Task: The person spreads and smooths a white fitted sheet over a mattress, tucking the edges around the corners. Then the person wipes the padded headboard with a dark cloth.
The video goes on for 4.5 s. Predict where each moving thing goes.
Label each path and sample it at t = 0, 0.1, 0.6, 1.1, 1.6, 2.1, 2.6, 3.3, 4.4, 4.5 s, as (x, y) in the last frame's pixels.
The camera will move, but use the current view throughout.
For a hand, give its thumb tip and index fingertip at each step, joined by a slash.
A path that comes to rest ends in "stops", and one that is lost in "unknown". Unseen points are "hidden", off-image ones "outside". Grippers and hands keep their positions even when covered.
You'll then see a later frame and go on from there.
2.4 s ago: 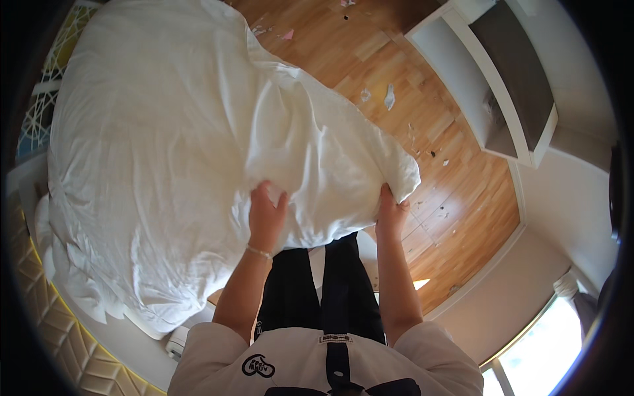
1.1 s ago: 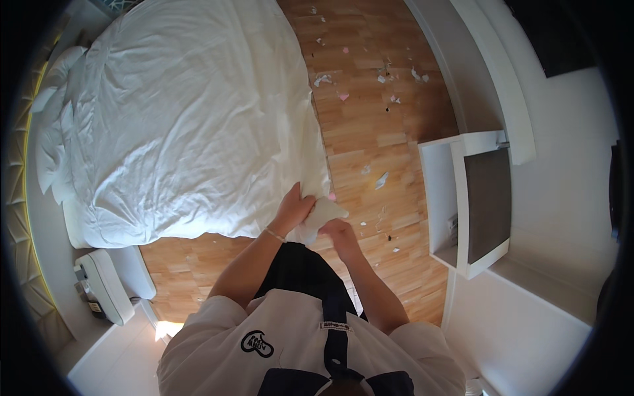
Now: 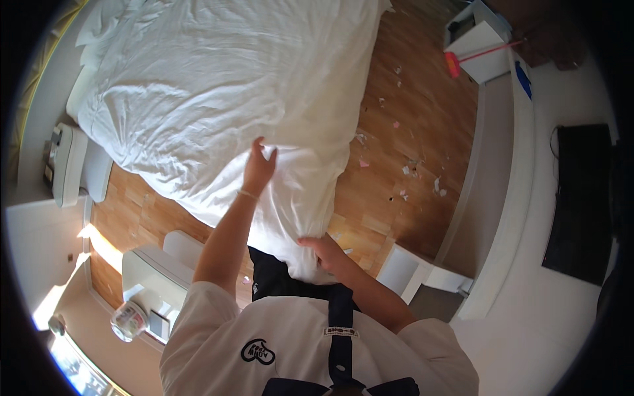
white duvet sheet: (233, 94) (246, 90) (239, 119) (241, 120) (251, 105) (234, 89) (245, 95) (238, 77) (257, 61) (256, 60)
left hand: (274, 151)/(260, 138) (287, 173)/(273, 159) (263, 239)/(274, 226) (252, 276)/(255, 273) (298, 220)/(303, 213) (266, 233)/(263, 221) (280, 195)/(274, 199) (277, 111)/(285, 119) (275, 88)/(275, 91) (273, 83)/(272, 86)
right hand: (298, 241)/(299, 226) (306, 234)/(304, 224) (311, 224)/(295, 214) (301, 239)/(295, 232) (311, 209)/(304, 207) (288, 189)/(289, 202) (302, 133)/(299, 129) (304, 97)/(305, 96) (291, 73)/(287, 71) (291, 73)/(286, 71)

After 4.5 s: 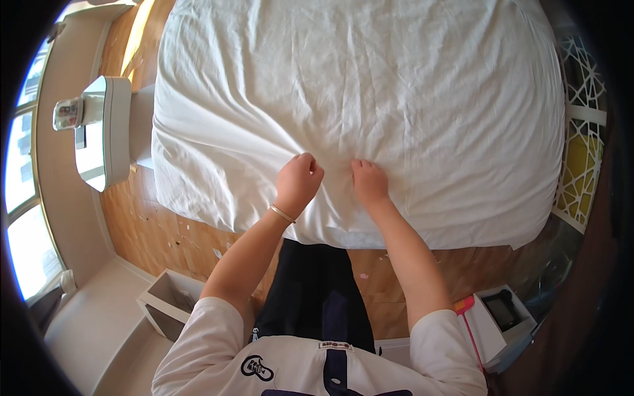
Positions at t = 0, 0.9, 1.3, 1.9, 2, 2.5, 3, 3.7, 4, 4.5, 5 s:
white duvet sheet: (357, 114) (351, 92) (357, 79) (384, 91) (392, 87) (427, 106) (410, 124) (430, 149) (436, 153) (474, 160) (497, 174)
left hand: (313, 167)/(309, 167) (335, 144)/(333, 137) (357, 120)/(356, 115) (378, 117)/(379, 113) (386, 112)/(385, 108) (422, 134)/(417, 114) (433, 225)/(432, 198) (431, 253)/(421, 246) (461, 246)/(451, 237) (477, 234)/(474, 234) (492, 229)/(492, 226)
right hand: (354, 173)/(355, 166) (368, 148)/(368, 142) (392, 124)/(396, 124) (413, 137)/(418, 125) (414, 132)/(417, 128) (434, 184)/(443, 176) (447, 194)/(452, 177) (463, 238)/(467, 238) (482, 228)/(487, 220) (507, 225)/(508, 222) (505, 227)/(506, 226)

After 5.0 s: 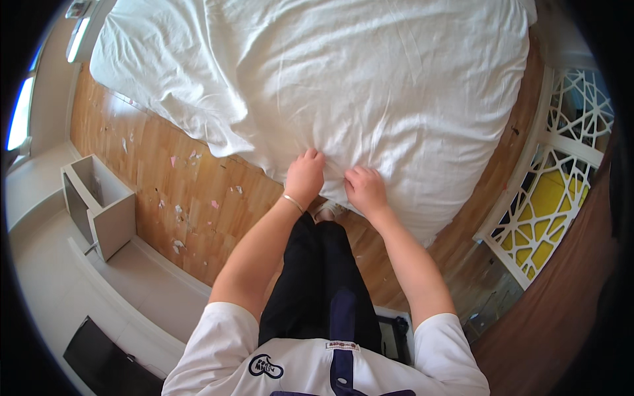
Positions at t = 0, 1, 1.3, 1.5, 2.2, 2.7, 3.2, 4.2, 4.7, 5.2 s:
white duvet sheet: (337, 84) (336, 97) (327, 101) (330, 91) (318, 86) (365, 96) (394, 89) (439, 62) (434, 62) (449, 69)
left hand: (318, 168)/(320, 164) (293, 183)/(272, 169) (293, 195)/(292, 192) (294, 215)/(293, 213) (348, 199)/(344, 190) (376, 206)/(371, 207) (423, 203)/(422, 199) (457, 179)/(449, 178) (466, 165)/(458, 160) (472, 149)/(471, 145)
right hand: (349, 179)/(349, 179) (333, 203)/(340, 207) (306, 210)/(315, 204) (304, 199)/(314, 201) (401, 182)/(415, 178) (425, 190)/(435, 181) (432, 205)/(435, 203) (441, 223)/(440, 229) (451, 210)/(450, 214) (501, 156)/(499, 160)

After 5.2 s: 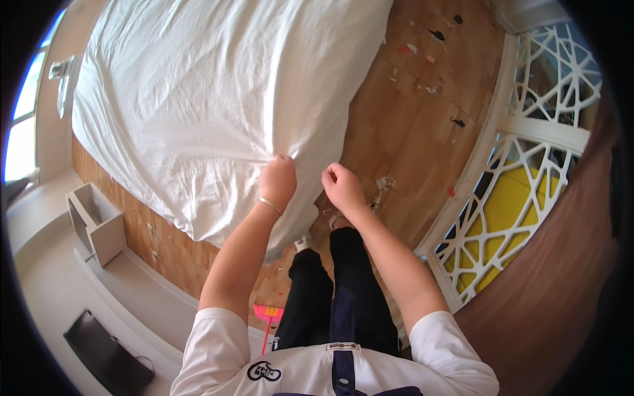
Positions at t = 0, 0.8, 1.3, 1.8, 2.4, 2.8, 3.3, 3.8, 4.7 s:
white duvet sheet: (223, 104) outside hidden hidden hidden hidden hidden hidden hidden
left hand: (285, 171)/(285, 167) (330, 78)/(326, 78) (360, 23)/(355, 26) outside outside outside outside outside outside
right hand: (324, 172)/(328, 177) (344, 46)/(347, 48) outside outside outside outside outside outside outside

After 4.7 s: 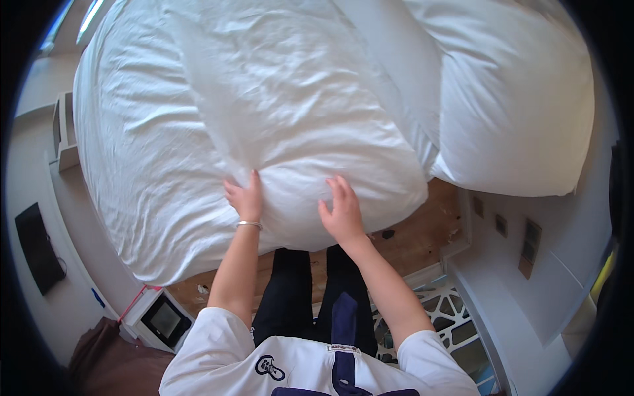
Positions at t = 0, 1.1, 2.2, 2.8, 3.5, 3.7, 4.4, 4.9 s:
white duvet sheet: (233, 134) (206, 154) (148, 92) stops
left hand: (260, 174)/(237, 174) (282, 149)/(268, 124) (488, 191)/(462, 149) (573, 166)/(577, 124) unknown
right hand: (325, 200)/(333, 180) (326, 148)/(337, 126) (495, 225)/(504, 206) unknown

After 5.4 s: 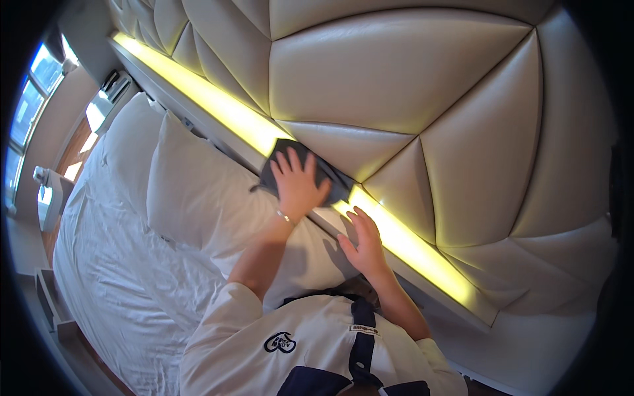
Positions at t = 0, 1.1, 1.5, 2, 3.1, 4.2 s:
dark cleaning cloth: (305, 176) (282, 170) (256, 150) (326, 205) (444, 291) (468, 303)
left hand: (325, 182)/(309, 154) (310, 184)/(302, 151) (279, 153)/(271, 127) (341, 230)/(340, 203) (433, 302)/(449, 277) (457, 311)/(466, 292)
right hand: (341, 236)/(349, 215) (296, 206)/(311, 183) (296, 211)/(307, 189) (333, 240)/(339, 220) (438, 304)/(450, 293) (462, 312)/(468, 302)

